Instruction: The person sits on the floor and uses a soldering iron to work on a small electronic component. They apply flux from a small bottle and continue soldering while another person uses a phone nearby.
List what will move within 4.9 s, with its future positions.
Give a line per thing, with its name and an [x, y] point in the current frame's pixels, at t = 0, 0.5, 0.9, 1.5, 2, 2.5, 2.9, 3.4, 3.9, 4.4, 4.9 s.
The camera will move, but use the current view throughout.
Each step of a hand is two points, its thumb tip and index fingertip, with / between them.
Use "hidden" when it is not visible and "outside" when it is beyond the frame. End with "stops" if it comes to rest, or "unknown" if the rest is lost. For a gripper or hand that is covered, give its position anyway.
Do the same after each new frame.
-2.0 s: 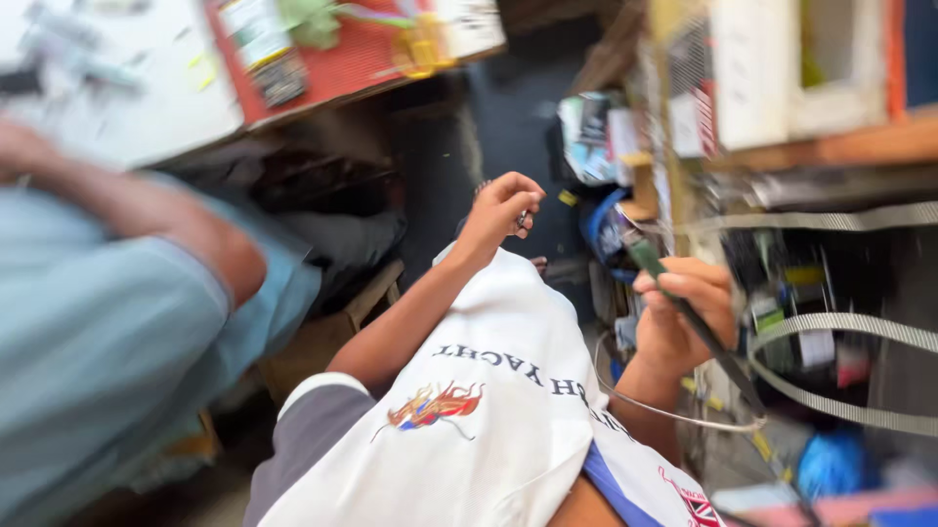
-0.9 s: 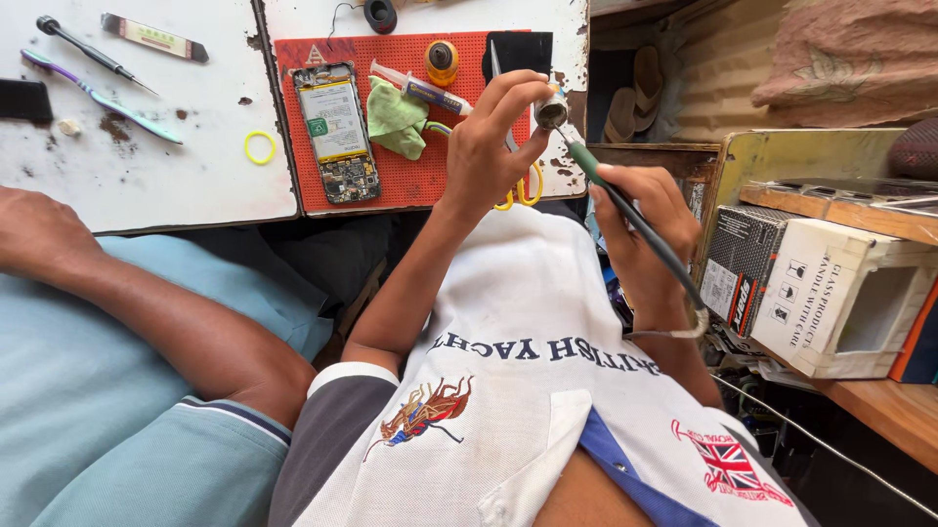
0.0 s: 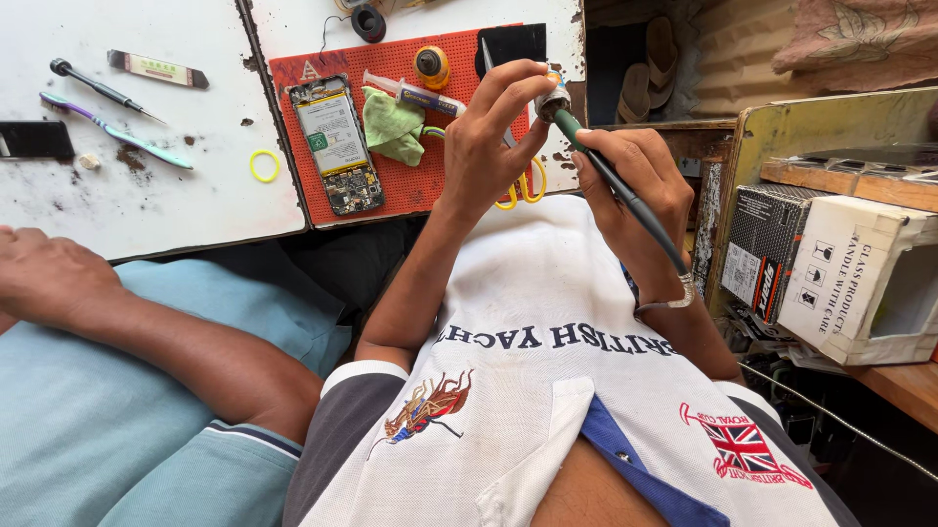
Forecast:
green and black soldering iron: [604, 168] [603, 170] [717, 163] [727, 165] [705, 181] [664, 206] [629, 189] [654, 186] [680, 294] [641, 284] [638, 281]
small circuit board: hidden hidden hidden hidden [498, 147] [495, 140] [545, 166] [556, 188] [537, 179] stops
small round metal tin: [553, 101] [551, 104] [520, 79] [524, 72] [517, 83] stops
left hand: [555, 114]/[550, 81] [554, 117]/[548, 85] [524, 97]/[513, 61] [524, 91]/[509, 56] [491, 150]/[505, 116] [485, 138]/[494, 115] [521, 171]/[524, 147] [543, 206]/[540, 168] [533, 200]/[516, 173] stops
right hand: [576, 156]/[586, 133] [581, 161]/[589, 141] [743, 170]/[721, 157] [755, 171]/[737, 166] [726, 192]/[716, 166] [655, 222]/[668, 188] [577, 185]/[619, 175] [621, 198]/[653, 172] [657, 300]/[685, 260] [610, 270]/[627, 251] [605, 260]/[612, 251]

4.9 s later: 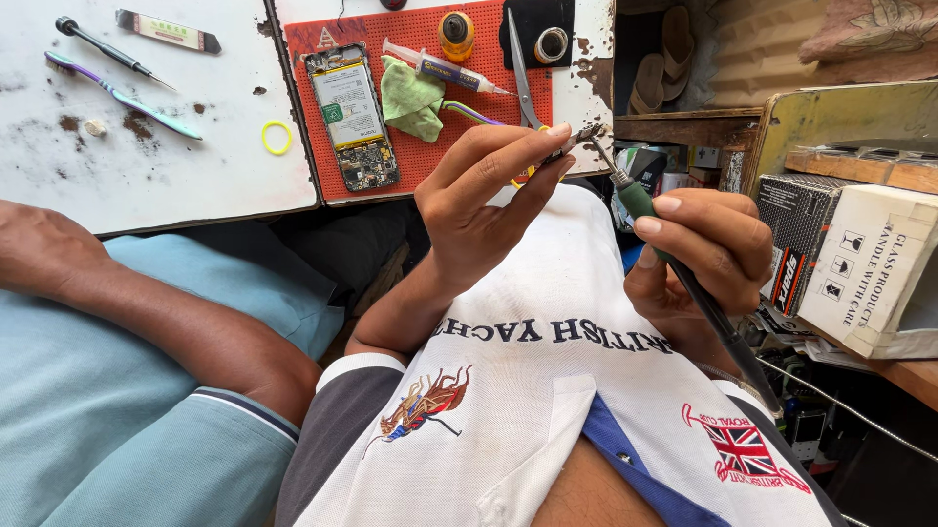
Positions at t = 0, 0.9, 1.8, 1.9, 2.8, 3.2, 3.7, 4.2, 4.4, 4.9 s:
green and black soldering iron: [671, 256] [669, 259] [670, 259] [670, 259] [670, 259] [671, 260] [672, 258] [673, 259] [673, 259] [692, 264]
right hand: [636, 233]/[646, 223] [633, 236]/[644, 228] [634, 240]/[646, 225] [634, 240]/[646, 225] [634, 236]/[646, 227] [635, 239]/[649, 228] [640, 236]/[650, 227] [638, 236]/[651, 227] [639, 238]/[651, 226] [653, 251]/[679, 216]

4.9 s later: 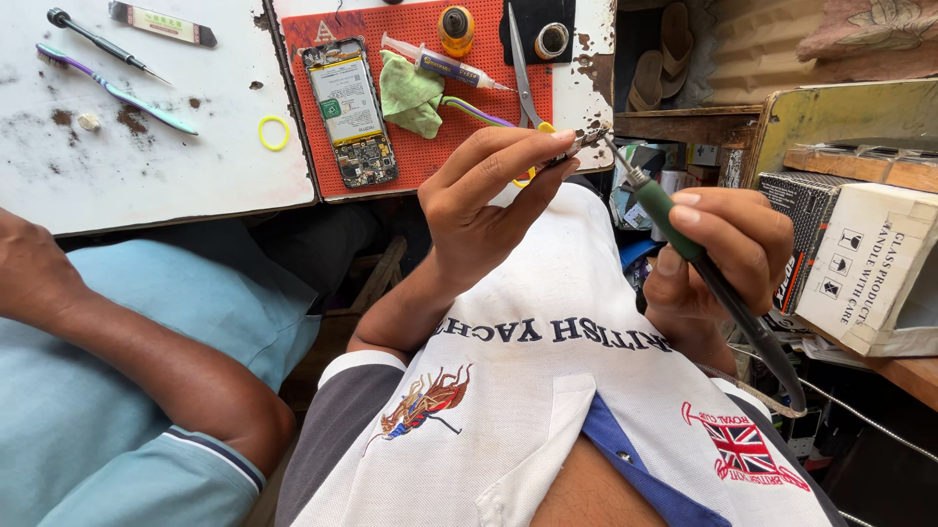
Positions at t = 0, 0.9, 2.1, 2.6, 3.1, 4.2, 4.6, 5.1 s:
green and black soldering iron: [699, 259] [684, 256] [733, 184] [676, 100] [733, 148] [649, 163] [637, 155] [636, 155]
small circuit board: [583, 141] [584, 144] [544, 138] [509, 78] [519, 46] [572, 48] [574, 59] [575, 65]
small round metal tin: [551, 40] [551, 40] [551, 40] [551, 40] [551, 40] [598, 68] [598, 78] [597, 85]
left hand: [572, 165]/[563, 135] [574, 169]/[565, 139] [543, 160]/[529, 117] [507, 100]/[493, 70] [529, 57]/[513, 46] [575, 61]/[565, 49] [576, 74]/[566, 55] [575, 80]/[566, 61]
right hand: [659, 246]/[686, 210] [649, 240]/[674, 210] [718, 185]/[729, 148] [649, 90]/[648, 71] [760, 157]/[732, 138] [627, 144]/[632, 114] [617, 129]/[618, 102] [615, 135]/[617, 107]

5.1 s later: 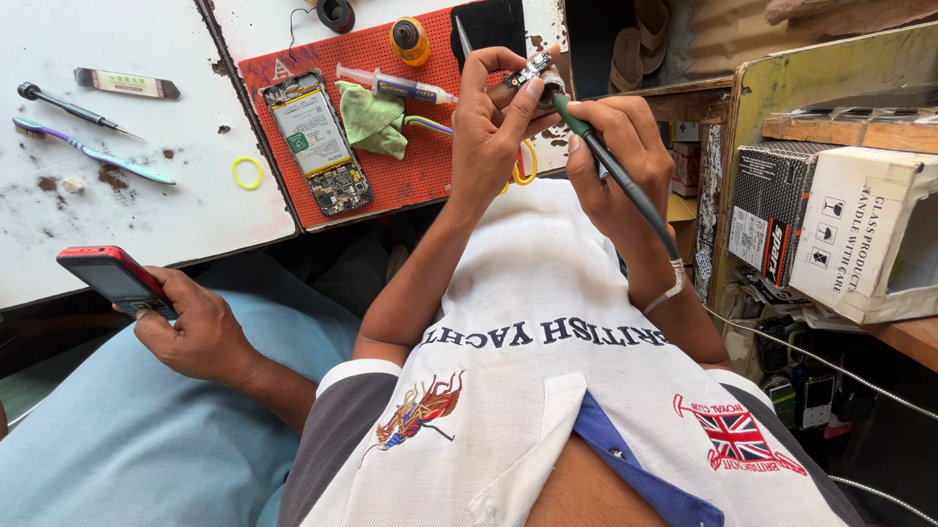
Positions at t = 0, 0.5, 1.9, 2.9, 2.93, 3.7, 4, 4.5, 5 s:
green and black soldering iron: [602, 152] [602, 153] [661, 154] [606, 155] [606, 155] [704, 158] [715, 165] [728, 185] [656, 246]
small circuit board: [532, 69] [531, 74] [496, 43] [528, 72] [528, 72] [483, 45] [482, 45] [523, 115] [557, 139]
small round metal tin: [550, 92] [550, 92] [524, 62] [561, 96] [561, 96] [518, 65] stops
left hand: [534, 84]/[522, 66] [534, 88]/[523, 70] [504, 45]/[494, 33] [531, 86]/[522, 70] [531, 86]/[521, 70] [495, 45]/[485, 30] [491, 52]/[480, 39] [526, 137]/[511, 111] [554, 160]/[547, 122]
right hand: [580, 135]/[577, 108] [579, 136]/[575, 108] [633, 142]/[625, 123] [584, 133]/[583, 109] [585, 134]/[584, 110] [731, 167]/[704, 148] [741, 170]/[714, 161] [735, 192]/[716, 159] [624, 230]/[635, 197]

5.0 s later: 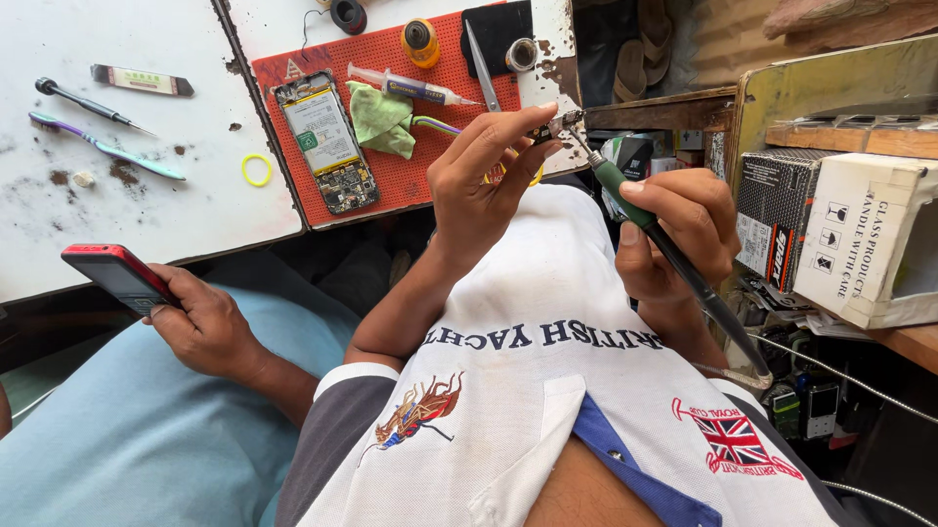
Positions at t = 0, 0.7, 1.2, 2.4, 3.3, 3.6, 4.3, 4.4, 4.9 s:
right hand: [624, 217]/[636, 184] [620, 219]/[625, 191] [621, 222]/[628, 195] [619, 222]/[623, 198] stops

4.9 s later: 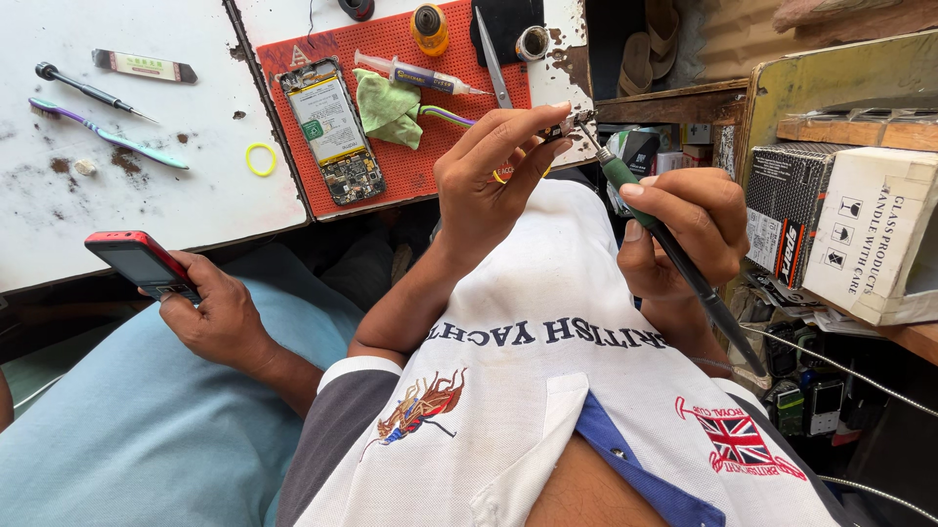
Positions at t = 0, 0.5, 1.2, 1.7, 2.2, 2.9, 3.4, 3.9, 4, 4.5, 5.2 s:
green and black soldering iron: [658, 230] [656, 232] [666, 234] [670, 233] [667, 233] [695, 226] [718, 202] [634, 167] [632, 163] [624, 156] [626, 155]
small circuit board: [572, 123] [570, 125] [570, 127] [571, 126] [571, 126] [553, 116] [512, 27] [548, 62] stops
small round metal tin: [532, 42] [532, 42] [532, 42] [532, 42] [532, 42] [532, 42] [532, 42] [584, 84] stops
left hand: [566, 145]/[561, 107] [565, 148]/[559, 110] [565, 151]/[563, 118] [566, 151]/[564, 121] [566, 151]/[564, 121] [551, 138]/[542, 104] [521, 22]/[515, 15] [550, 77]/[547, 59] [549, 78]/[547, 60] [555, 89]/[550, 64] [551, 89]/[547, 65]
right hand: [628, 213]/[633, 189] [629, 215]/[633, 193] [633, 215]/[643, 187] [635, 214]/[646, 183] [635, 214]/[646, 183] [672, 218]/[685, 181] [699, 199]/[708, 165] [616, 154]/[621, 125] [614, 147]/[617, 117] [606, 135]/[613, 108] [609, 139]/[614, 113]

